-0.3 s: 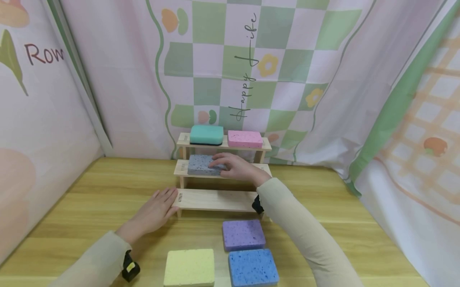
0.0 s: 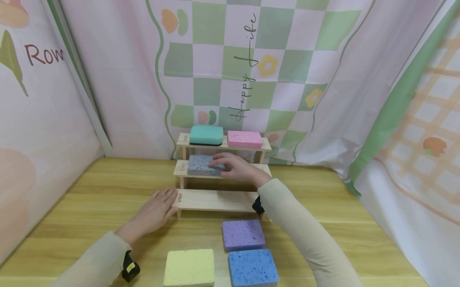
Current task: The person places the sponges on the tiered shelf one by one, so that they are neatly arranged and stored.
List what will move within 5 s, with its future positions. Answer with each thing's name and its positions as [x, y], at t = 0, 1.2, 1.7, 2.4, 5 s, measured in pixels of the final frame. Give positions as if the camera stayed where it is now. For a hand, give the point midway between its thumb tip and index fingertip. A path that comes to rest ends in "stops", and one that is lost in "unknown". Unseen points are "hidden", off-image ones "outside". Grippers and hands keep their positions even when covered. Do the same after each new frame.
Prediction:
right hand: [224, 169] [237, 175] [242, 187] [249, 211] [260, 238]

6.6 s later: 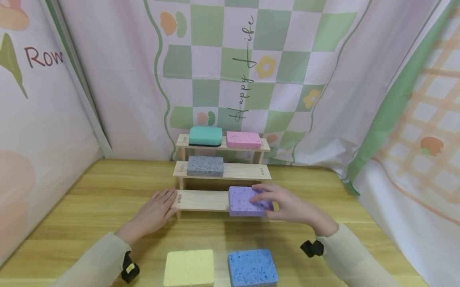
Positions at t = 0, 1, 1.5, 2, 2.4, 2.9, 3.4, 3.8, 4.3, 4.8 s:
purple sponge: [250, 201] [248, 176] [245, 170] stops
right hand: [268, 208] [265, 181] [261, 175] [260, 171] [259, 171] [259, 170] [258, 170] [259, 170] [260, 174] [260, 183]

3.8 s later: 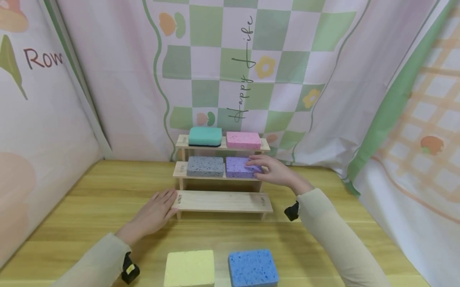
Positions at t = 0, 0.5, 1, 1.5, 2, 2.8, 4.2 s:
blue sponge: [253, 268] [253, 268] [253, 268] [253, 268] [253, 268] [253, 268] [249, 256]
right hand: [259, 170] [260, 174] [260, 183] [258, 196] [259, 219] [259, 262] [260, 261]

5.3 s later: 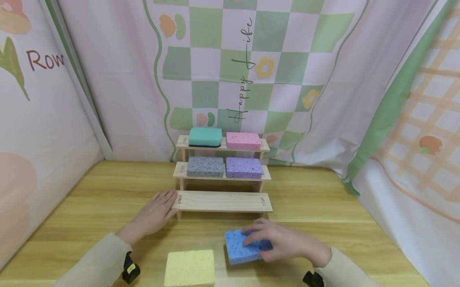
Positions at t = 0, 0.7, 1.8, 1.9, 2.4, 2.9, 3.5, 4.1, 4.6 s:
blue sponge: [249, 246] [243, 239] [227, 231] [225, 230] [217, 220] [210, 208] [205, 199] stops
right hand: [261, 251] [255, 245] [240, 237] [238, 235] [230, 225] [221, 212] [215, 204] stops

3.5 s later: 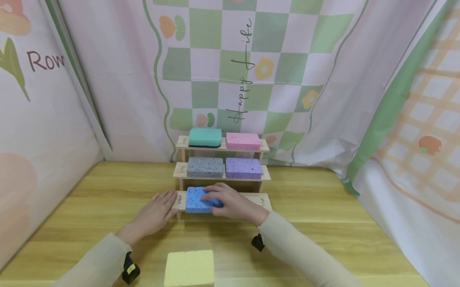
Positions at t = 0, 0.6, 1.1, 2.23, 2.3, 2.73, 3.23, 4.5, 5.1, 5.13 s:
right hand: [214, 204] [212, 202] [212, 202] [212, 211] [212, 213] [208, 226] [207, 252] [211, 276] stops

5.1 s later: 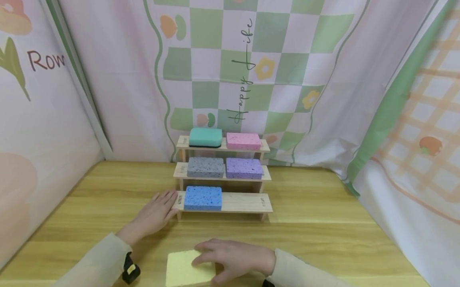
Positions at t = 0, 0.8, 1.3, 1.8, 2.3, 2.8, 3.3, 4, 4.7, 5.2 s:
yellow sponge: [191, 269] [196, 264] [199, 256] [206, 240] [217, 222] [228, 207] [239, 201] [247, 200] stops
right hand: [212, 274] [216, 267] [221, 258] [228, 243] [238, 226] [248, 214] [258, 208] [264, 205] stops

